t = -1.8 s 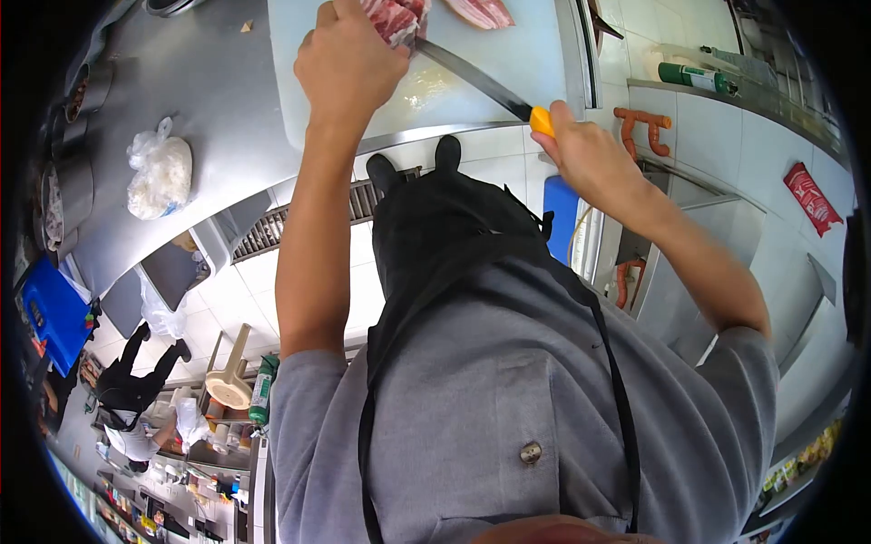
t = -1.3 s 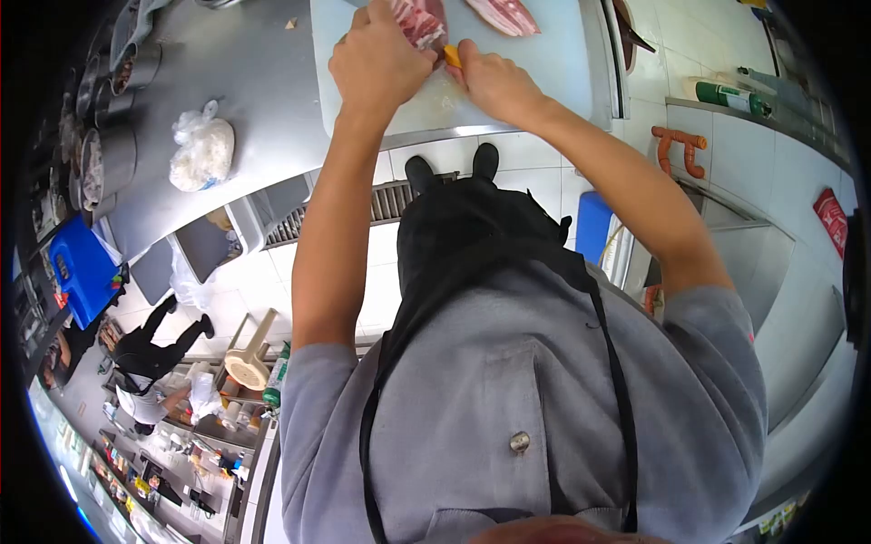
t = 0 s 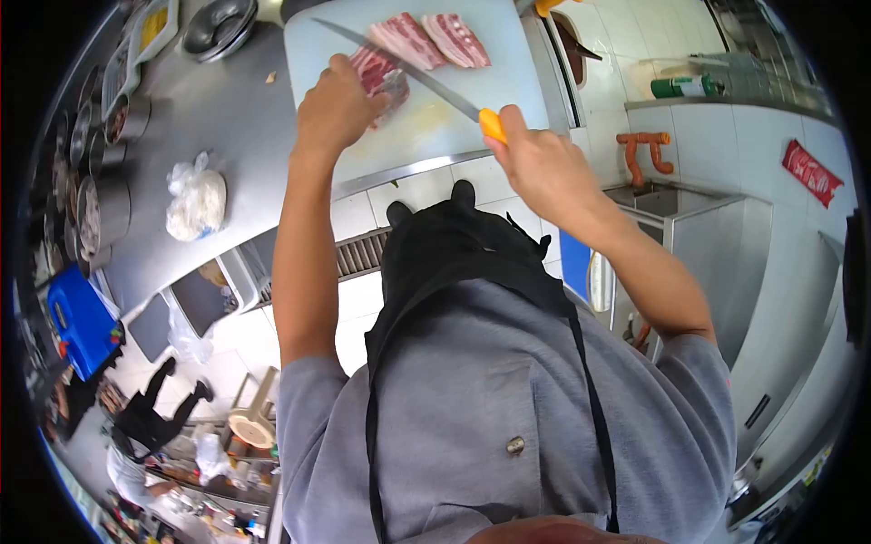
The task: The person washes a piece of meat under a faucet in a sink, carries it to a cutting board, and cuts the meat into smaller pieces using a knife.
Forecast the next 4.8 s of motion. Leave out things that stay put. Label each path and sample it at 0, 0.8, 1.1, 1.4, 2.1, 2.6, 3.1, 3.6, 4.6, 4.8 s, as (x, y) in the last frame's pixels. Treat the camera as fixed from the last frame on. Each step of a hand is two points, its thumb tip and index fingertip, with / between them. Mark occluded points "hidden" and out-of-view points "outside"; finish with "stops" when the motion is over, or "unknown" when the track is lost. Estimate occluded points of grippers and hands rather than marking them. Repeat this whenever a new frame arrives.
long knife with yellow handle: (449, 95) (473, 102) (425, 71) (410, 61) (475, 75) (414, 59) (400, 58) (444, 79) (489, 91) (449, 78)
left hand: (383, 95)/(343, 74) (382, 92)/(347, 78) (381, 90)/(349, 77) (388, 92)/(351, 70) (389, 87)/(356, 69) (391, 81)/(361, 67) (394, 84)/(354, 69) (396, 86)/(359, 73) (387, 80)/(345, 71) (387, 80)/(349, 70)
right hand: (490, 140)/(513, 130) (522, 141)/(543, 132) (464, 95)/(492, 87) (436, 85)/(456, 74) (527, 100)/(549, 86) (438, 77)/(454, 61) (431, 84)/(441, 67) (478, 95)/(486, 77) (532, 109)/(544, 98) (478, 100)/(491, 89)

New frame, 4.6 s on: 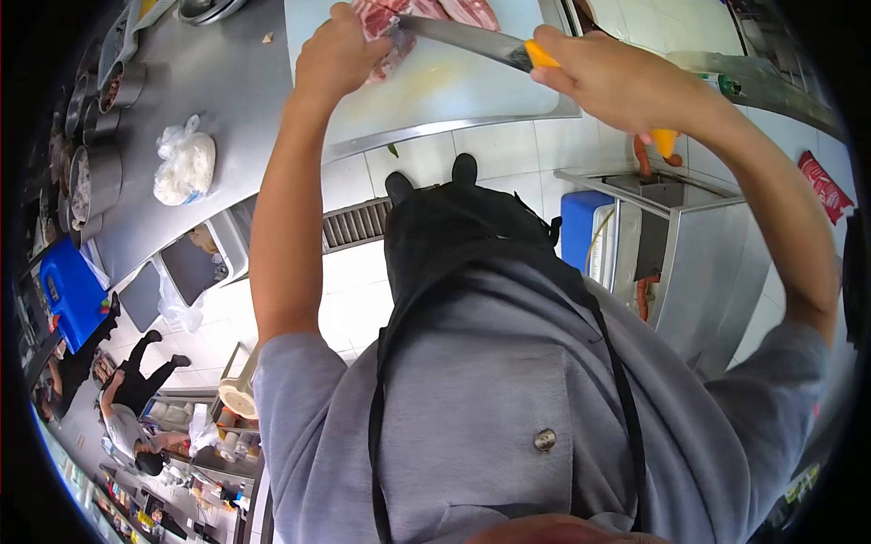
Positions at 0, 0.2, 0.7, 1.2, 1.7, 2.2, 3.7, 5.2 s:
long knife with yellow handle: (495, 48) (451, 30) (398, 28) (471, 54) (433, 44) (434, 67) (487, 97) (399, 44)
chunk of pork belly: (382, 30) (382, 29) (369, 21) (376, 25) (379, 22) (388, 51) (385, 40) (365, 32)
left hand: (387, 37)/(343, 27) (386, 37)/(347, 27) (384, 36)/(340, 27) (391, 35)/(342, 23) (392, 34)/(349, 24) (410, 62)/(359, 40) (401, 52)/(354, 34) (390, 37)/(351, 19)
right hand: (541, 69)/(556, 61) (482, 52)/(497, 44) (409, 47)/(421, 28) (501, 77)/(507, 60) (454, 59)/(465, 43) (457, 93)/(470, 77) (519, 129)/(533, 121) (431, 63)/(428, 53)

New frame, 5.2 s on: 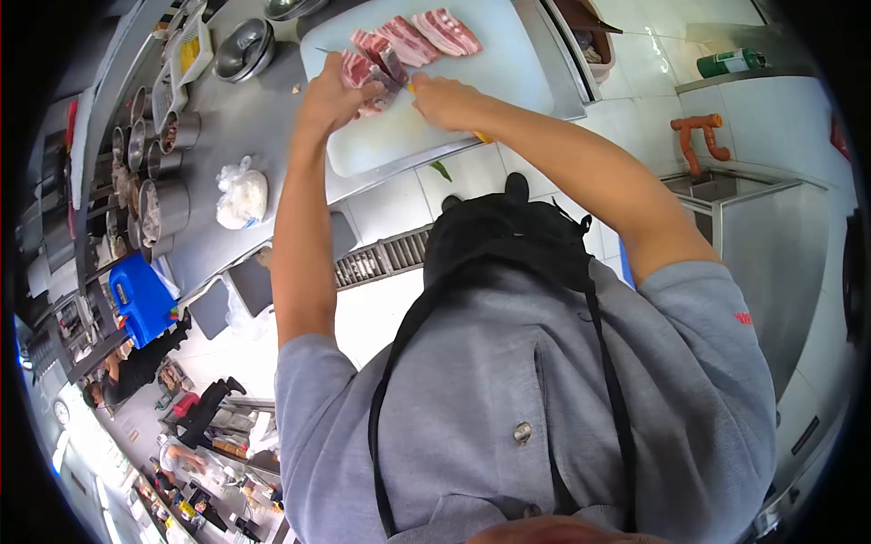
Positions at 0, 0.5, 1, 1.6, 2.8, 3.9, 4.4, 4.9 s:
long knife with yellow handle: (395, 82) (424, 93) (472, 113) (423, 101) (418, 118) (382, 116) (365, 103) (380, 110)
chunk of pork belly: (362, 78) (363, 77) (358, 95) (356, 104) (349, 124) (345, 121) (335, 122) (353, 121)
left hand: (381, 79)/(350, 68) (381, 80)/(344, 71) (365, 95)/(331, 89) (366, 108)/(327, 99) (349, 133)/(319, 113) (355, 124)/(326, 112) (352, 121)/(322, 115) (360, 111)/(337, 117)
right hand: (425, 93)/(424, 84) (453, 113)/(460, 103) (509, 136)/(517, 120) (459, 122)/(464, 109) (457, 143)/(466, 123) (416, 124)/(424, 109) (390, 120)/(397, 101) (407, 124)/(414, 106)

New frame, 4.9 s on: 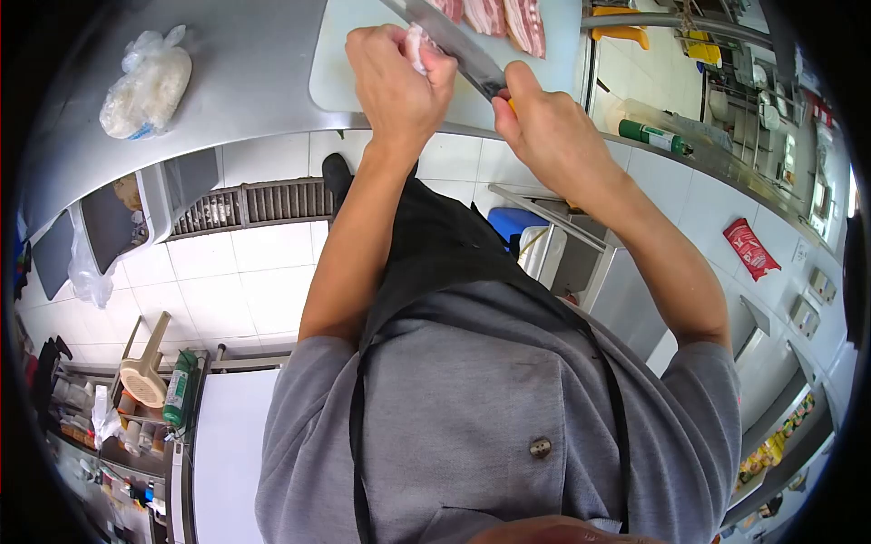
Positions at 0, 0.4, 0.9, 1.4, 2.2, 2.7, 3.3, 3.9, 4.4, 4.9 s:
long knife with yellow handle: (474, 65) (529, 88) (489, 57) (454, 40) (499, 57) (460, 47) (544, 96) (439, 44) (537, 95) (444, 48)
chunk of pork belly: (421, 50) (421, 44) (420, 43) (420, 40) (437, 39) (437, 40) (442, 41) (437, 32) (446, 31) (438, 20)
left hand: (436, 45)/(407, 32) (435, 38)/(410, 25) (434, 32)/(410, 21) (424, 31)/(399, 21) (447, 30)/(427, 14) (450, 34)/(427, 16) (447, 27)/(425, 16) (446, 26)/(425, 15) (452, 19)/(427, 14) (446, 10)/(420, 8)
right hand: (499, 103)/(521, 93) (580, 130)/(594, 118) (527, 80)/(539, 68) (465, 81)/(485, 68) (539, 78)/(548, 66) (468, 85)/(484, 76) (576, 134)/(575, 113) (456, 85)/(470, 77) (574, 139)/(568, 116) (472, 87)/(475, 79)

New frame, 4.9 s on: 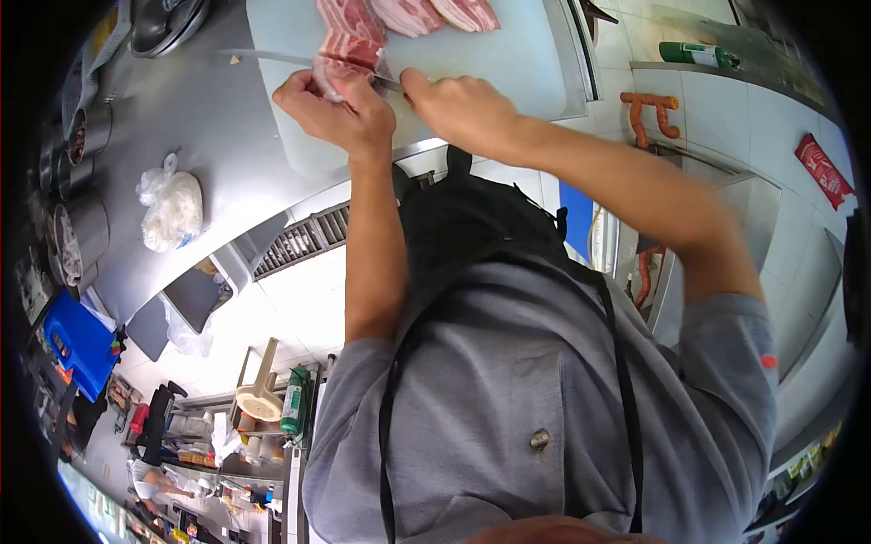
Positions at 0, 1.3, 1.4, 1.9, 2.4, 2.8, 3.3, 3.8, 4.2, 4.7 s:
long knife with yellow handle: (381, 79) (396, 93) (397, 100) (429, 111) (486, 144) (407, 97) (421, 100) (425, 121) (480, 149) (415, 113)
chunk of pork belly: (340, 73) (362, 88) (389, 93) (400, 90) (391, 83) (391, 88) (400, 101) (413, 134) (400, 127) (392, 120)
left hand: (338, 62)/(319, 72) (358, 59)/(335, 56) (411, 70)/(380, 51) (431, 73)/(417, 53) (434, 67)/(416, 49) (435, 72)/(419, 51) (427, 72)/(410, 52) (379, 95)/(371, 84) (411, 129)/(407, 120) (414, 130)/(406, 122)
right hand: (428, 102)/(427, 92) (444, 128)/(443, 111) (453, 137)/(450, 119) (462, 146)/(465, 131) (537, 171)/(529, 154) (474, 135)/(468, 125) (458, 129)/(453, 113) (481, 148)/(472, 131) (539, 181)/(533, 161) (463, 144)/(459, 128)

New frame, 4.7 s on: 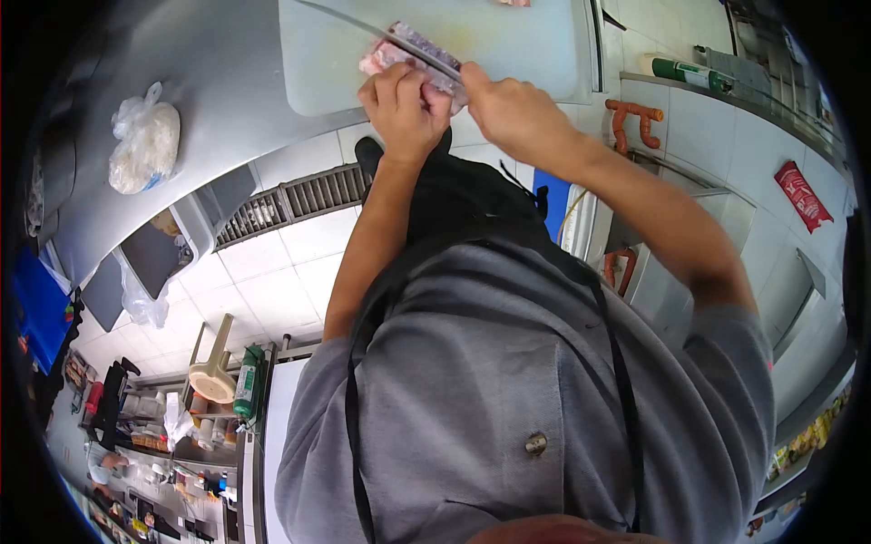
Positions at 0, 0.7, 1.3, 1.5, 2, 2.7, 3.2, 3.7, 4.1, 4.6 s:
long knife with yellow handle: (435, 64) (476, 92) (454, 72) (493, 104) (467, 53) (482, 43) (454, 69) (436, 97) (430, 102) (438, 111)
chunk of pork belly: (408, 68) (417, 76) (414, 80) (413, 77) (419, 81) (398, 61) (371, 70) (389, 62) stops
narrow strip of pork belly: hidden hidden (446, 50) (446, 50) (443, 9) stops
left hand: (428, 83)/(424, 72) (426, 87)/(425, 75) (407, 92)/(408, 80) (408, 90)/(409, 78) (408, 96)/(405, 67) (383, 82)/(379, 34) (364, 86)/(354, 55) (394, 67)/(391, 44) (393, 63)/(391, 50) (390, 66)/(385, 45)
right hand: (479, 102)/(478, 86) (522, 129)/(522, 115) (493, 101)/(495, 85) (532, 141)/(530, 126) (503, 74)/(500, 67) (518, 63)/(514, 55) (482, 111)/(484, 92) (467, 155)/(468, 127) (464, 159)/(462, 138) (476, 166)/(480, 156)

